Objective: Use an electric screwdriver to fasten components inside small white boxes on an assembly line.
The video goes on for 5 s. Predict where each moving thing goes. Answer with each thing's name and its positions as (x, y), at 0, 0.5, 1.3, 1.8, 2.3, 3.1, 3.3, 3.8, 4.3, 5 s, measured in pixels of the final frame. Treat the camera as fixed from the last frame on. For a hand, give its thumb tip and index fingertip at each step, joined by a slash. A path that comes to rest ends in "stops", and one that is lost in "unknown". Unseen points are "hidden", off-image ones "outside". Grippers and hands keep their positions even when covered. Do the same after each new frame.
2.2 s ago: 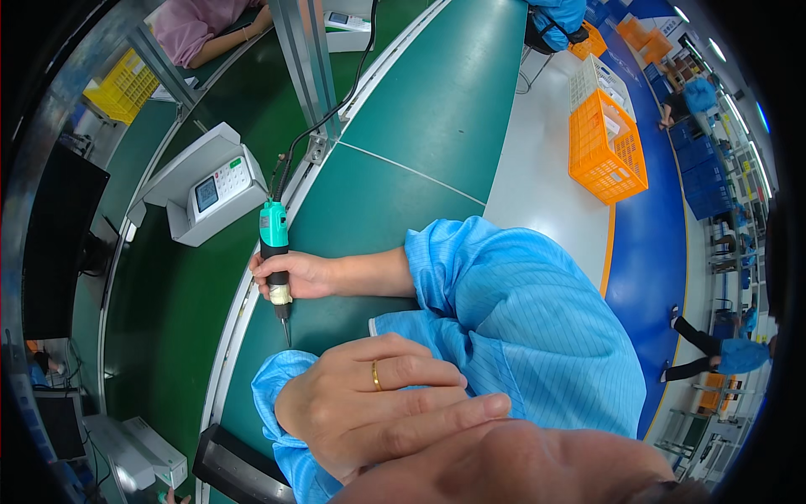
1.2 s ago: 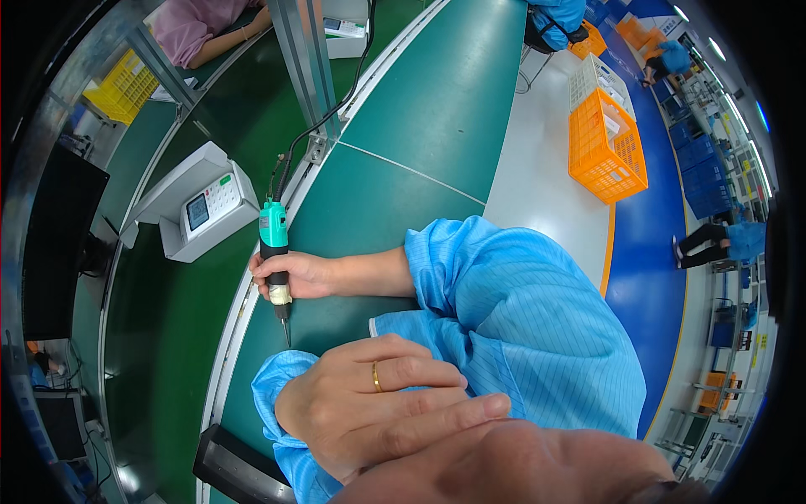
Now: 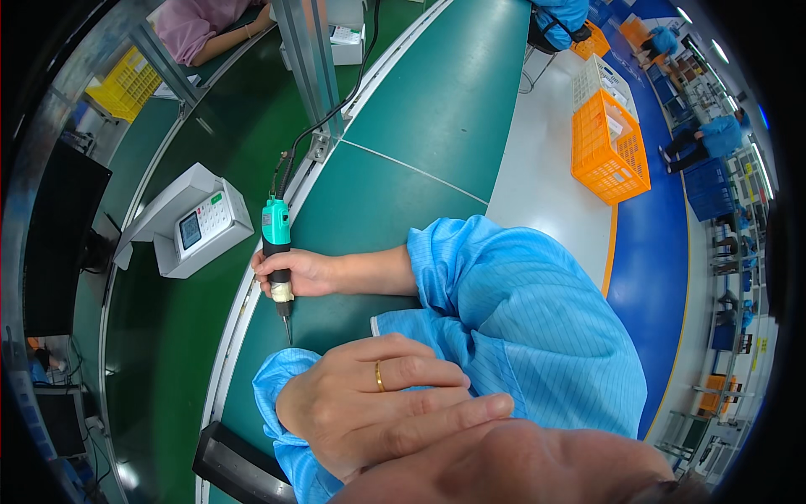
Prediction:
teal and black electric screwdriver: hidden (277, 250) (277, 250) (277, 249) (277, 249) (277, 249) (278, 250) (353, 160) (423, 116) (418, 128)
small white cardboard box with open lid: (330, 47) (330, 47) (330, 47) (330, 47) (330, 47) (330, 47) (330, 47) (330, 47) (330, 47) (389, 4)
white keypad device with green back: (343, 37) (343, 37) (343, 37) (343, 37) (343, 37) (343, 37) (343, 37) (343, 37) (343, 37) outside
left hand: (453, 437)/(481, 400) (443, 444)/(492, 392) (444, 444)/(495, 390) (447, 443)/(491, 390) (458, 439)/(480, 400) (441, 443)/(492, 387) (430, 454)/(482, 385) (391, 418)/(411, 329) (289, 111)/(277, 101) (294, 106)/(282, 96)

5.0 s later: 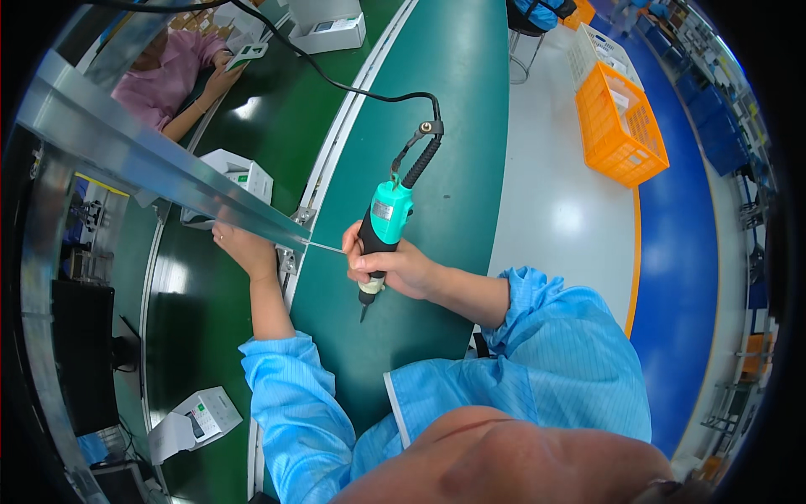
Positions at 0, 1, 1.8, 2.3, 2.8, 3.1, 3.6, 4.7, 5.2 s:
teal and black electric screwdriver: (380, 236) (373, 221) (370, 211) (303, 266) (141, 309) (145, 304) (139, 322) (157, 322) (322, 196)
small white cardboard box with open lid: (233, 189) (216, 322) (227, 318) (209, 341) (208, 335) (207, 334) (206, 337) (212, 349) (216, 365)
white keypad device with green back: (236, 180) (215, 322) (213, 315) (193, 341) (197, 334) (197, 334) (197, 336) (198, 347) (203, 361)
left hand: (255, 207)/(238, 201) (203, 324)/(183, 318) (170, 315)/(153, 314) (251, 324)/(220, 299) (251, 326)/(238, 309) (250, 326)/(238, 308) (249, 328)/(235, 308) (227, 355)/(207, 356) (252, 445)/(243, 442)
right hand: (358, 264)/(349, 248) (354, 228)/(348, 225) (358, 211)/(350, 210) (294, 291)/(274, 271) (136, 336)/(134, 323) (141, 330)/(140, 320) (141, 350)/(140, 338) (152, 353)/(151, 339) (297, 211)/(300, 204)

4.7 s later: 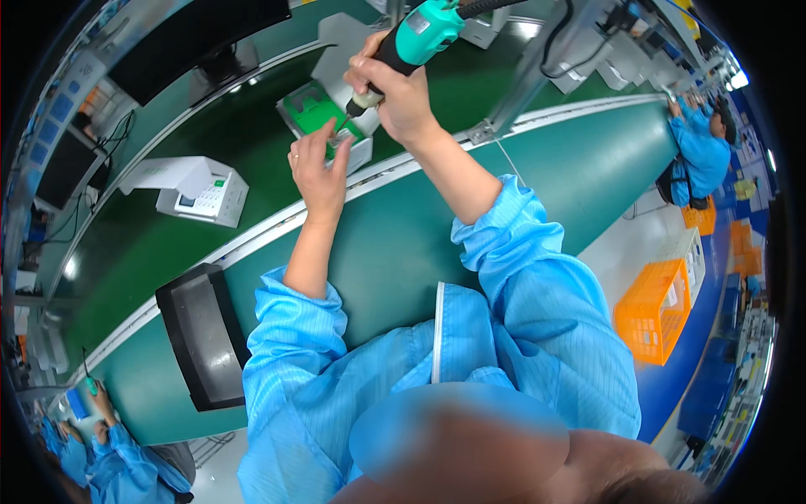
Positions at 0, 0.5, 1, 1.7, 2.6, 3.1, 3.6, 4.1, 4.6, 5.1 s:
teal and black electric screwdriver: (401, 54) (524, 129) (538, 153) (528, 146) (533, 150) (532, 149) (530, 148) (537, 151) stops
small white cardboard box with open lid: (327, 130) (312, 143) (312, 143) (287, 154) (297, 149) (289, 149) (300, 153) (298, 134) (248, 150) (248, 150)
white keypad device with green back: (320, 117) (307, 130) (307, 130) (280, 144) (291, 134) (276, 134) (283, 142) (281, 131) (240, 148) (240, 148)
left hand: (347, 142)/(332, 125) (275, 225)/(271, 215) (203, 275)/(193, 266) (274, 134)/(265, 121) (264, 111)/(271, 93) (249, 105)/(257, 82) (279, 192)/(279, 149) (285, 164)/(274, 153) (360, 175)/(363, 170) (401, 135)/(405, 127)
right hand: (358, 62)/(370, 57) (504, 120)/(508, 119) (532, 141)/(532, 141) (517, 136)/(517, 136) (528, 137)/(526, 139) (527, 137)/(526, 137) (526, 137)/(524, 138) (529, 139)/(528, 141) stops

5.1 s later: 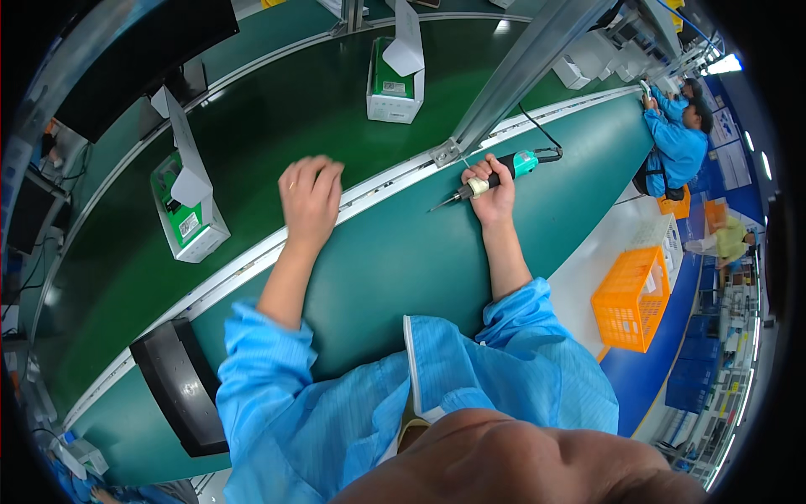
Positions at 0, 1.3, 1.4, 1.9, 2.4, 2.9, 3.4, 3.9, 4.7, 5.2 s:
teal and black electric screwdriver: (501, 171) (519, 139) (502, 117) (341, 47) (319, 47) (286, 47) (317, 47) (420, 116) (508, 158) (502, 153)
small white cardboard box with open lid: (395, 87) (325, 117) (327, 119) (324, 123) (315, 127) (302, 132) (292, 149) (285, 155) (285, 155) (273, 159)
white keypad device with green back: (393, 73) (316, 108) (318, 110) (319, 116) (310, 119) (297, 123) (287, 140) (275, 143) (275, 143) (265, 141)
left hand: (335, 176)/(339, 168) (379, 145)/(372, 108) (379, 148)/(381, 112) (379, 148)/(379, 133) (369, 152)/(371, 138) (354, 159)/(361, 138) (280, 145)/(259, 130) (274, 198)/(274, 190) (159, 319)/(151, 312) (244, 157)/(241, 141)
right hand: (495, 160)/(493, 162) (484, 144)/(489, 118) (460, 120)/(469, 93) (303, 54)/(313, 47) (285, 63)/(294, 58) (258, 65)/(269, 61) (273, 66)/(288, 57) (377, 118)/(388, 109) (498, 146)/(496, 145) (492, 143)/(491, 142)

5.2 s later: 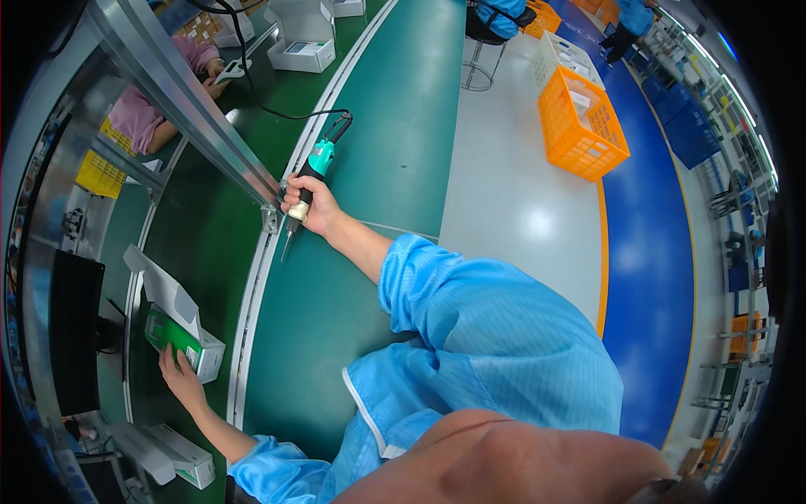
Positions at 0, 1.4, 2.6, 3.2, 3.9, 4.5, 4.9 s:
small white cardboard box with open lid: (186, 344) (194, 366) (183, 376) (184, 391) stops
white keypad device with green back: (174, 336) (183, 361) (171, 373) (178, 392) stops
left hand: (175, 354)/(166, 344) (175, 358)/(167, 343) (143, 369)/(138, 343) (262, 368)/(268, 375) (203, 361)/(207, 359) (214, 360)/(219, 361) (213, 359)/(218, 360)

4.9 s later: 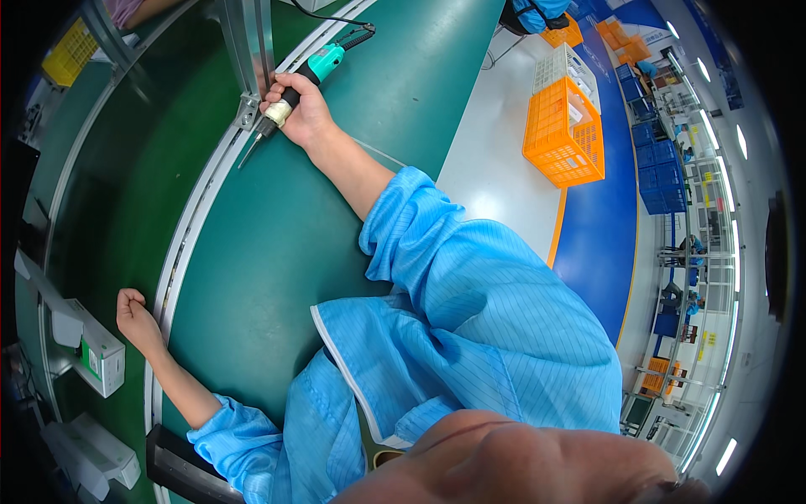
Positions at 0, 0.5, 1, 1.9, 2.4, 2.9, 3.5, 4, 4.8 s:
left hand: (131, 302)/(138, 303) (131, 299)/(137, 301) (134, 294)/(140, 297) (135, 292)/(141, 293) (135, 290)/(141, 291) (134, 290)/(140, 291) (134, 292)/(140, 293) (136, 293)/(142, 293) (151, 267)/(157, 265)

